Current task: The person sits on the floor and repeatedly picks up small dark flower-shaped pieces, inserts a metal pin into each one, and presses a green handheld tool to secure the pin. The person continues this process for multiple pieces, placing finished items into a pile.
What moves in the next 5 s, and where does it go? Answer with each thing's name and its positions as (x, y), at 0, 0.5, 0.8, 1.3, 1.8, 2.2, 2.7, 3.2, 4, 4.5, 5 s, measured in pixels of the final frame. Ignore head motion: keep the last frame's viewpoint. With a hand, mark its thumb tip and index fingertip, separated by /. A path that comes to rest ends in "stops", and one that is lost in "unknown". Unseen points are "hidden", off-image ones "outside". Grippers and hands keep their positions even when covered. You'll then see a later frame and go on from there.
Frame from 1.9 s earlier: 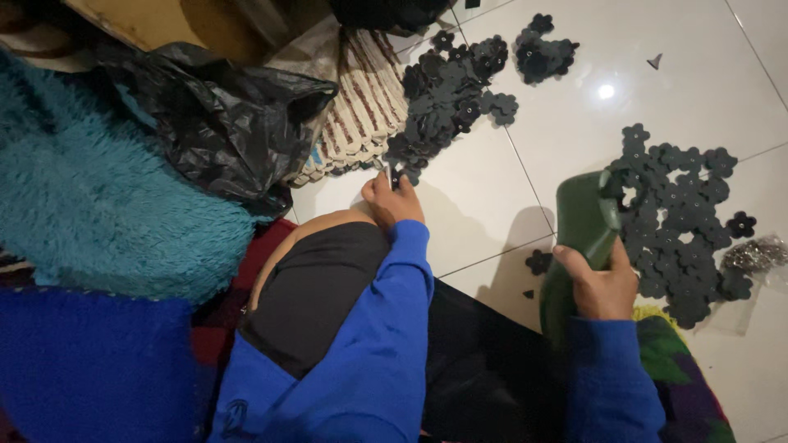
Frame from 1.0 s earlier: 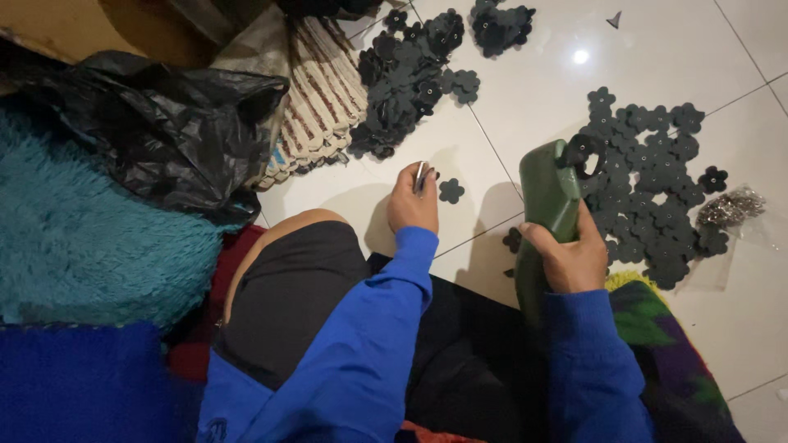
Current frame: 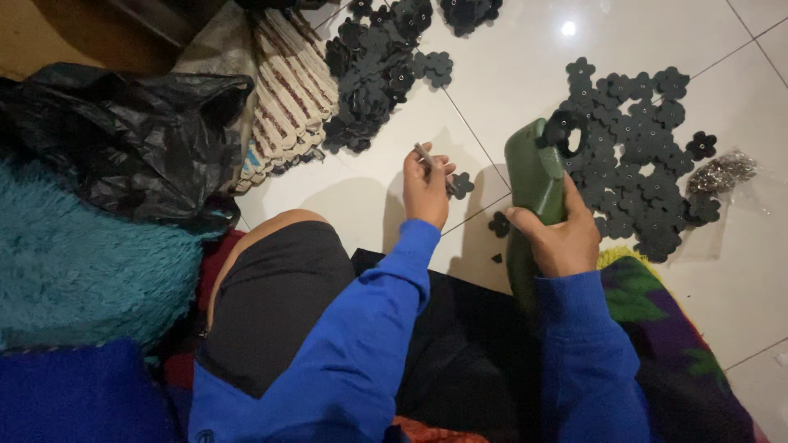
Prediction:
green plastic shoe last: (533, 191) (527, 187) (527, 186) (523, 186) (520, 187) (522, 184) (481, 194) (481, 190) (535, 183) (488, 203) (467, 213)
metal punch rod: (427, 158) (433, 161) (434, 161) (434, 160) (440, 161) (463, 172) hidden hidden (418, 160) (416, 171) (408, 167)
left hand: (440, 159)/(430, 141) (443, 159)/(430, 143) (441, 160)/(429, 144) (439, 161)/(428, 144) (452, 163)/(442, 148) (469, 177)/(466, 162) (462, 186)/(463, 167) (462, 184)/(462, 165) (432, 163)/(428, 149) (424, 172)/(417, 166) (415, 171)/(408, 162)
right hand: (513, 211)/(548, 168) (507, 210)/(548, 167) (507, 211)/(550, 168) (505, 214)/(550, 170) (501, 215)/(548, 169) (500, 215)/(555, 162) (474, 236)/(514, 168) (469, 235)/(509, 167) (513, 211)/(557, 165) (477, 242)/(509, 175) (461, 254)/(487, 185)

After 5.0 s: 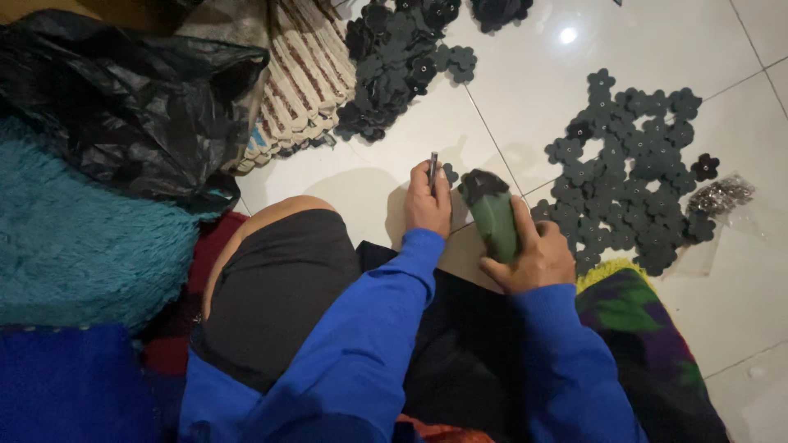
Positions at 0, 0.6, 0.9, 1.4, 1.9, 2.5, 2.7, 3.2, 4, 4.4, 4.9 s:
green plastic shoe last: (494, 221) (538, 206) (574, 202) (582, 195) (619, 202) (619, 202) (622, 201) (611, 199) (564, 199) (585, 199) (626, 196)
metal punch rod: (433, 169) (451, 172) (471, 169) (493, 171) (467, 155) (484, 161) (487, 161) (503, 174) (504, 190) (483, 173) (493, 166)
dark flower piece: (475, 186) (475, 186) (487, 184) (498, 188) hidden hidden hidden hidden hidden hidden hidden
left hand: (441, 173)/(433, 163) (465, 183)/(447, 167) (485, 184)/(468, 165) (492, 183)/(486, 172) (485, 167)/(475, 145) (502, 171)/(491, 157) (503, 171)/(492, 155) (516, 180)/(510, 164) (513, 191)/(515, 177) (498, 181)/(495, 174) (509, 187)/(490, 175)
right hand: (484, 262)/(518, 196) (514, 238)/(568, 184) (553, 226)/(580, 197) (561, 217)/(579, 199) (609, 215)/(610, 201) (610, 215)/(608, 201) (610, 215)/(609, 200) (594, 215)/(601, 201) (536, 238)/(600, 180) (560, 231)/(602, 187) (619, 216)/(613, 205)

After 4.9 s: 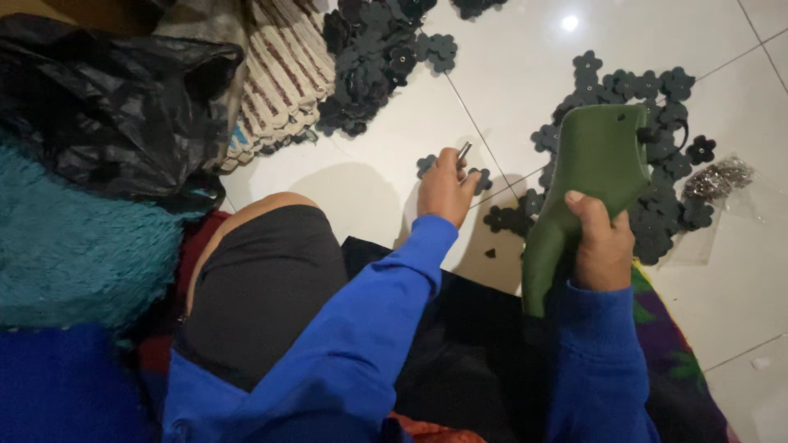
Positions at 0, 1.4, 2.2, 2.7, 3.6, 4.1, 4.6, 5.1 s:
green plastic shoe last: (591, 178) (523, 196) (529, 185) (506, 194) (468, 177) (459, 179) (511, 159) (518, 167)
metal punch rod: (463, 154) (463, 161) (486, 173) (440, 166) (416, 160) (412, 157) (434, 176) (418, 163)
dark flower piece: (480, 181) (487, 185) (493, 182) (457, 159) (457, 159) (457, 159) (451, 154) (484, 201)
left hand: (480, 175)/(461, 164) (468, 172)/(459, 162) (484, 178)/(478, 167) (444, 174)/(435, 164) (414, 164)/(410, 157) (408, 165)/(404, 155) (434, 176)/(425, 152) (423, 165)/(417, 150)
right hand: (582, 200)/(580, 190) (503, 224)/(556, 172) (508, 221)/(563, 169) (493, 230)/(538, 174) (455, 216)/(496, 152) (447, 220)/(482, 157) (486, 184)/(527, 154) (496, 183)/(523, 162)

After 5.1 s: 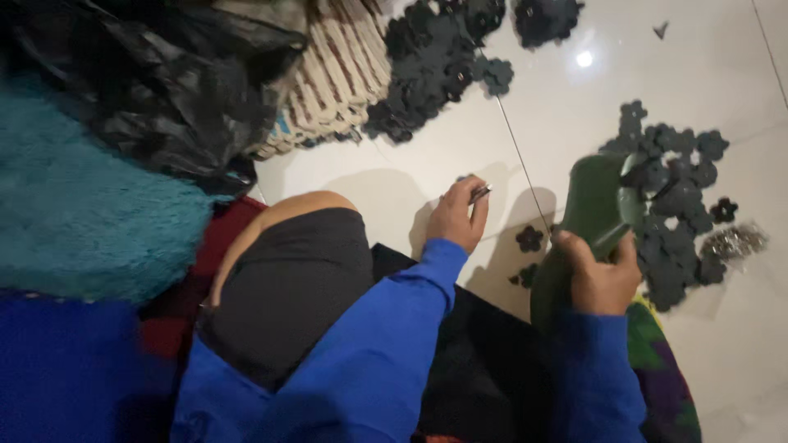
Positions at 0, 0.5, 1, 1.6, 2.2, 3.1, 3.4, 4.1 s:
green plastic shoe last: (593, 221) (577, 221) (577, 220) (559, 224) (559, 224) (558, 212) stops
metal punch rod: (479, 194) (368, 122) (371, 76) (394, 93) (480, 190) (464, 181) (495, 199) (488, 203)
left hand: (484, 197)/(479, 182) (380, 114)/(374, 110) (376, 81)/(366, 68) (412, 82)/(399, 90) (472, 199)/(477, 193) (472, 201)/(468, 194) (505, 218)/(501, 211) (497, 227)/(492, 222)
right hand: (569, 233)/(594, 215) (561, 238)/(581, 221) (561, 236)/(582, 217) (537, 242)/(591, 210) (532, 253)/(594, 219) (536, 225)/(573, 204) (514, 221)/(519, 213) (510, 231)/(503, 228)

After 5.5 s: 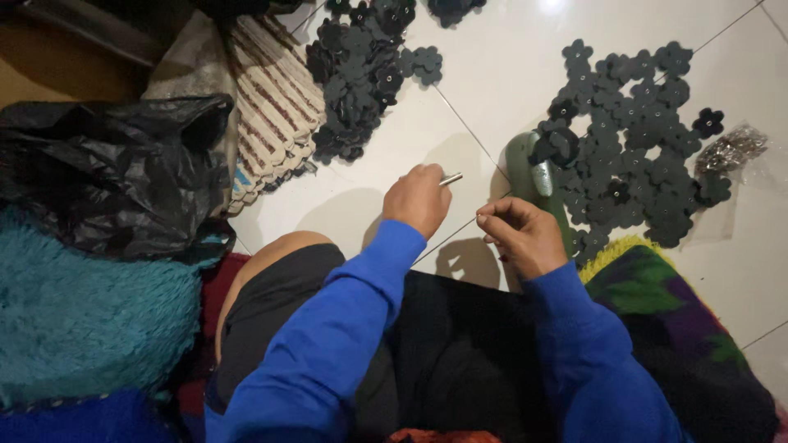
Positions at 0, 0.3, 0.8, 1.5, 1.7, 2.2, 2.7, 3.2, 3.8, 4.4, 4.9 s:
metal punch rod: (449, 180) (445, 169) (451, 177) (483, 184) (482, 183) (484, 188) (481, 193) (480, 183) (455, 160) (390, 119) (325, 77)
dark flower piece: hidden (445, 182) (450, 180) (487, 198) (491, 196) (491, 198) (498, 204) (490, 198) (465, 189) (443, 180) (443, 180)
bunch of dark flower pieces: hidden hidden hidden hidden hidden hidden hidden hidden hidden (323, 126) (337, 97)
left hand: (445, 189)/(436, 186) (453, 185)/(440, 172) (445, 188)/(438, 178) (486, 190)/(489, 199) (489, 195)/(489, 201) (486, 201)/(489, 201) (486, 204)/(487, 201) (491, 202)/(487, 196) (449, 170)/(447, 164) (399, 131)/(395, 124) (367, 109)/(321, 74)
right hand: (482, 219)/(482, 217) (489, 213)/(487, 209) (486, 215)/(485, 211) (501, 203)/(501, 198) (503, 199)/(505, 193) (502, 205)/(504, 195) (501, 204)/(516, 179) (506, 203)/(504, 195) (493, 201)/(497, 189) (484, 201)/(486, 191) (479, 201)/(481, 191)

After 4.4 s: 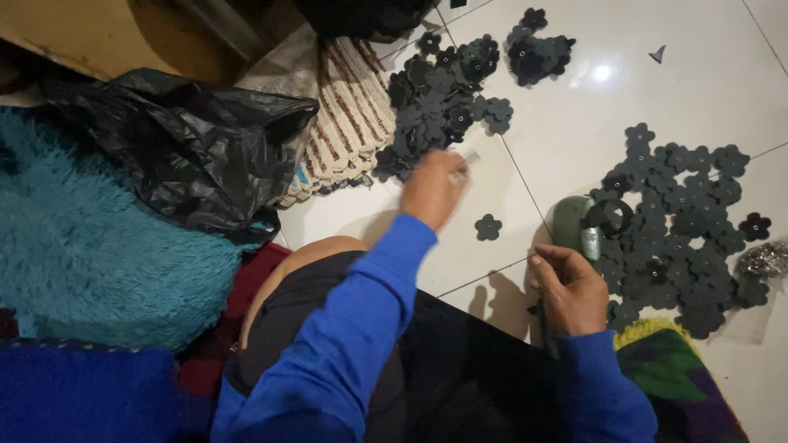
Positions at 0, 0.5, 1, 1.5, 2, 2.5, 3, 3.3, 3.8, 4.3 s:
metal punch rod: (463, 165) (414, 116) (428, 119) (421, 122) (463, 191) (447, 217) (464, 193) (462, 194) (464, 193) (488, 223)
bunch of dark flower pieces: (400, 158) (420, 135) (431, 136) (434, 157) (438, 177) (447, 195) stops
left hand: (468, 177)/(466, 170) (444, 151)/(411, 112) (445, 142)/(421, 117) (418, 129)/(412, 117) (458, 196)/(454, 189) (450, 230)/(446, 222) (462, 216)/(457, 195) (463, 218)/(459, 189) (466, 211)/(461, 189) (494, 238)/(493, 229)
right hand: (536, 260)/(538, 250) (531, 259)/(533, 249) (530, 257)/(532, 249) (530, 260)/(532, 251) (538, 271)/(541, 262) (529, 270)/(530, 261) (522, 269)/(523, 259) stops

